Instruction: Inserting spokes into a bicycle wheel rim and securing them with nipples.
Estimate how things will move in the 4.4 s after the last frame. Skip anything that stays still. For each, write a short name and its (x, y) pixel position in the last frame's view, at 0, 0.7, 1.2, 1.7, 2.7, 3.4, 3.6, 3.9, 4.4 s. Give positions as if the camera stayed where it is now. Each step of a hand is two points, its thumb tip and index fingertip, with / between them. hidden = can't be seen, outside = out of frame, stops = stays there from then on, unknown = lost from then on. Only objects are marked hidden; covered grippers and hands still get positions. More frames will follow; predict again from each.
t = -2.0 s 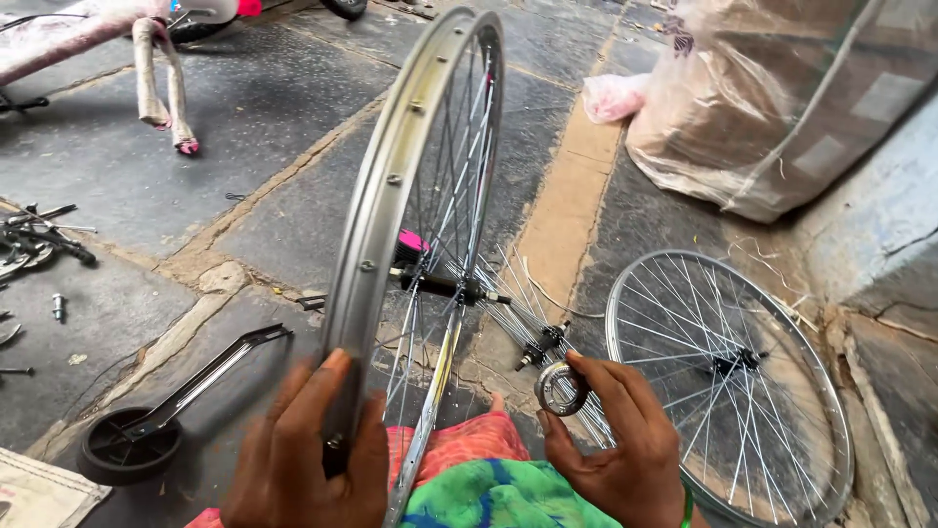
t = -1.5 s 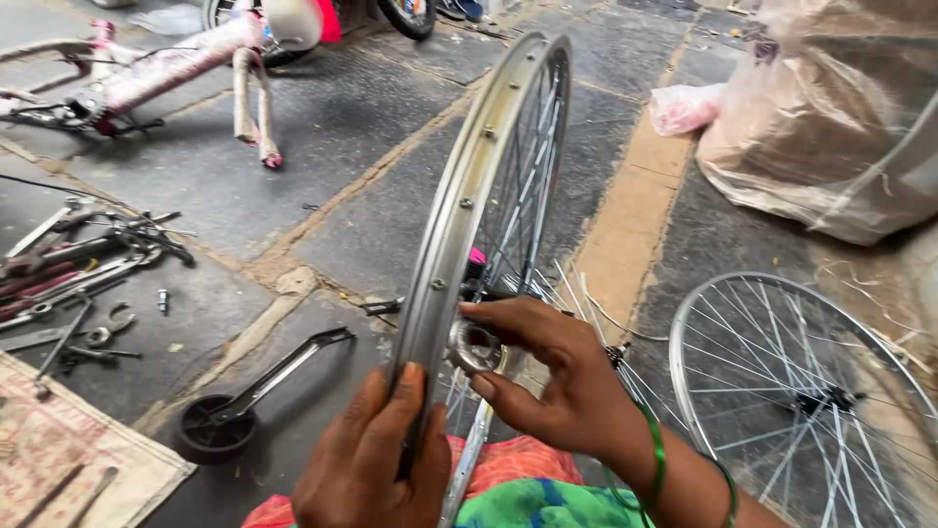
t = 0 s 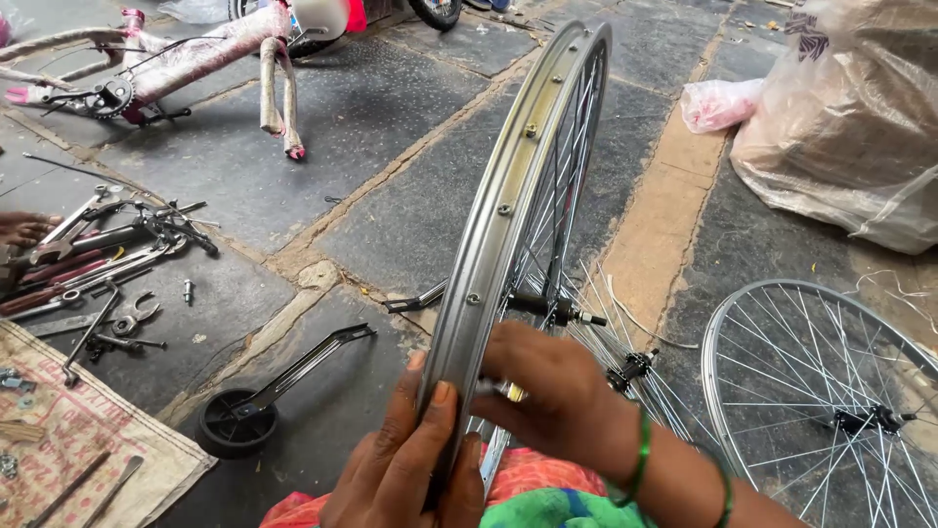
silver spoked bicycle wheel: (519, 271) (535, 260) (525, 272) (529, 271) (534, 264) (529, 269) (537, 270) stops
round metal spoke wrench: (485, 389) hidden hidden (495, 393) (508, 407) (496, 421) hidden hidden hidden
left hand: (470, 440)/(442, 393) (475, 448)/(459, 411) (473, 453)/(465, 429) (476, 453)/(458, 396) (488, 445)/(479, 401) (480, 457)/(467, 401) (466, 431)/(460, 394) (481, 446)/(471, 416) (481, 446)/(465, 404)
right hand: (466, 412)/(463, 357) (512, 458)/(486, 351) (475, 421)/(483, 410) (440, 398)/(428, 370) (500, 464)/(485, 371) (447, 415)/(446, 376) (466, 438)/(478, 388) (482, 434)/(504, 410) (451, 436)/(470, 374)

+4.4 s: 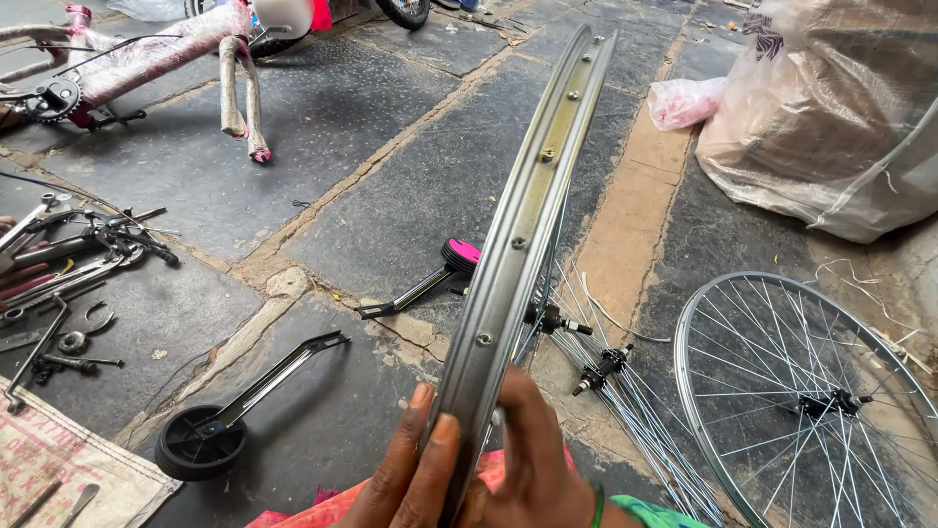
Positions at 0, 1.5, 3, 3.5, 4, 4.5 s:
silver spoked bicycle wheel: (519, 271) (515, 275) (513, 284) (509, 283) (510, 293) (513, 310)
left hand: (464, 459)/(447, 416) (464, 469)/(431, 414) (463, 466)/(431, 414) (465, 467)/(411, 424) (427, 499)/(366, 430) outside/(466, 493)
right hand: (432, 452)/(451, 385) (433, 420)/(435, 354) (457, 403)/(495, 372) (489, 452)/(482, 389) (460, 418)/(484, 394) (493, 414)/(490, 381)

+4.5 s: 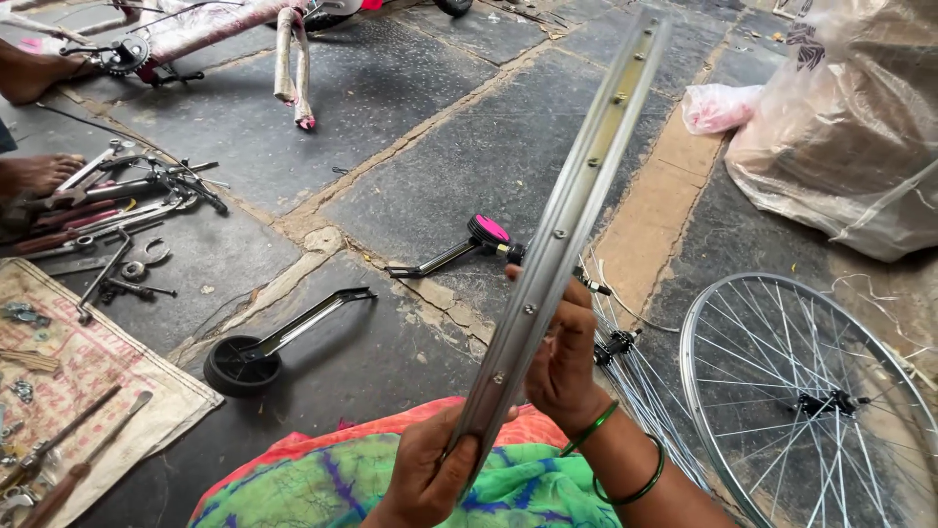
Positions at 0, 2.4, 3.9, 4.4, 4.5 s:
silver spoked bicycle wheel: (557, 249) (585, 269) (563, 264) (586, 256) (589, 257)
left hand: (473, 439)/(495, 411) (539, 407)/(551, 379) (542, 427)/(544, 386) (545, 434)/(536, 377) (545, 432)/(536, 379)
right hand: (534, 331)/(533, 305) outside (506, 426)/(493, 379) (498, 437)/(484, 377) (501, 438)/(497, 376)

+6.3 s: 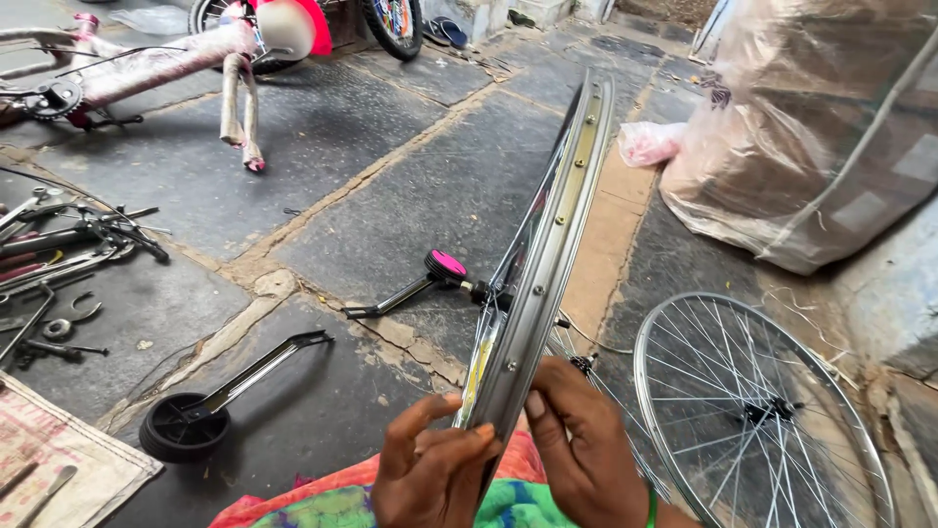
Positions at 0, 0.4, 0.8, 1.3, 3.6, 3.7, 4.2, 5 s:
silver spoked bicycle wheel: (535, 279) (500, 262) (484, 248) (500, 247) (491, 300) (495, 303) (486, 285) (495, 266)
round metal spoke wrench: hidden hidden hidden hidden hidden outside (633, 431) (459, 343)
left hand: (492, 437)/(482, 434) (448, 400)/(435, 391) (438, 368)/(422, 351) (423, 374)/(410, 364) (414, 410)/(393, 372) (423, 405)/(402, 369) (413, 395)/(389, 356) (417, 405)/(398, 364)
right hand: (529, 395)/(511, 380) (479, 359)/(456, 345) (480, 337)/(447, 316) (460, 320)/(409, 303) outside outside (621, 455)/(642, 405) (459, 374)/(439, 319)

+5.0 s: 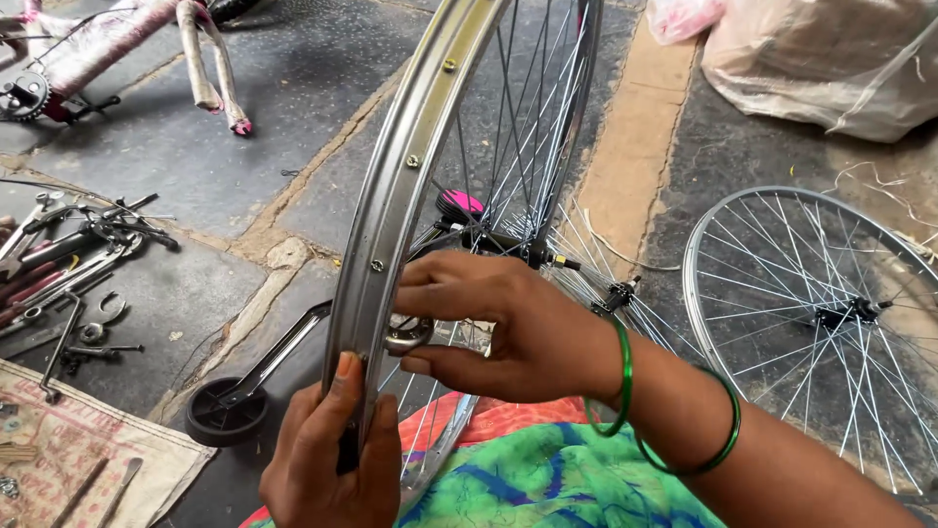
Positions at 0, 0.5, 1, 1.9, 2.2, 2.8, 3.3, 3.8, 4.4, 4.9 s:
silver spoked bicycle wheel: (462, 220) (458, 214) (463, 215) (442, 215) (446, 221) (461, 210) (479, 215) (482, 206) (485, 212) (487, 213)
round metal spoke wrench: (407, 331) (405, 327) (412, 361) (402, 353) (401, 347) (422, 339) (423, 368) (425, 317) (439, 293) (434, 300)
left hand: (387, 396)/(348, 358) (393, 395)/(354, 354) (396, 401)/(362, 361) (394, 400)/(353, 351) (390, 399)/(349, 351) (401, 404)/(364, 354) (407, 402)/(373, 354) (397, 382)/(367, 347) (394, 381)/(362, 340) (403, 378)/(371, 340)
right hand: (414, 369)/(374, 307) (404, 363)/(363, 333) (437, 369)/(405, 342) (419, 365)/(404, 327) (423, 362)/(391, 329) (394, 357)/(406, 347) (396, 386)/(371, 325) (428, 338)/(418, 316) (453, 310)/(439, 294) (453, 332)/(417, 292)

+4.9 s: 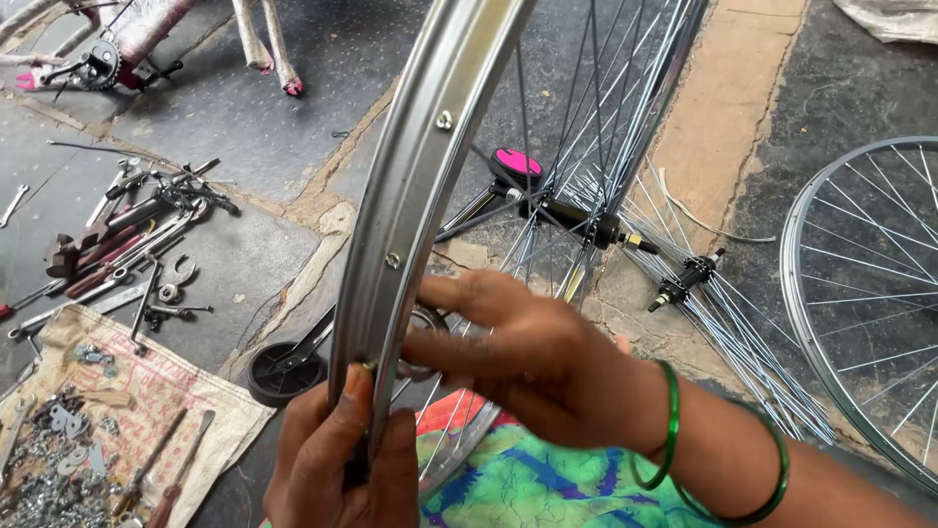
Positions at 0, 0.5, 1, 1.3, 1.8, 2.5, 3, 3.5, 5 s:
silver spoked bicycle wheel: (506, 205) (518, 207) (504, 217) (498, 222) (488, 222) (501, 230) (498, 211) (495, 217) (505, 217)
round metal spoke wrench: (419, 342) (429, 375) (517, 351) (585, 392) (672, 420) (558, 358) (407, 361) (406, 374) (418, 370)
left hand: (402, 414)/(358, 375) (404, 430)/(363, 385) (395, 424)/(350, 381) (387, 418)/(343, 380) (368, 396)/(342, 376) (399, 418)/(348, 378) (393, 424)/(342, 388) (396, 420)/(352, 383) (409, 428)/(364, 369)
right hand: (446, 380)/(391, 337) (438, 382)/(432, 356) (535, 356)/(506, 303) (602, 397)/(576, 329) (683, 467)/(652, 377) (552, 401)/(531, 309) (431, 393)/(360, 354) (430, 395)/(364, 338) (415, 398)/(421, 320)

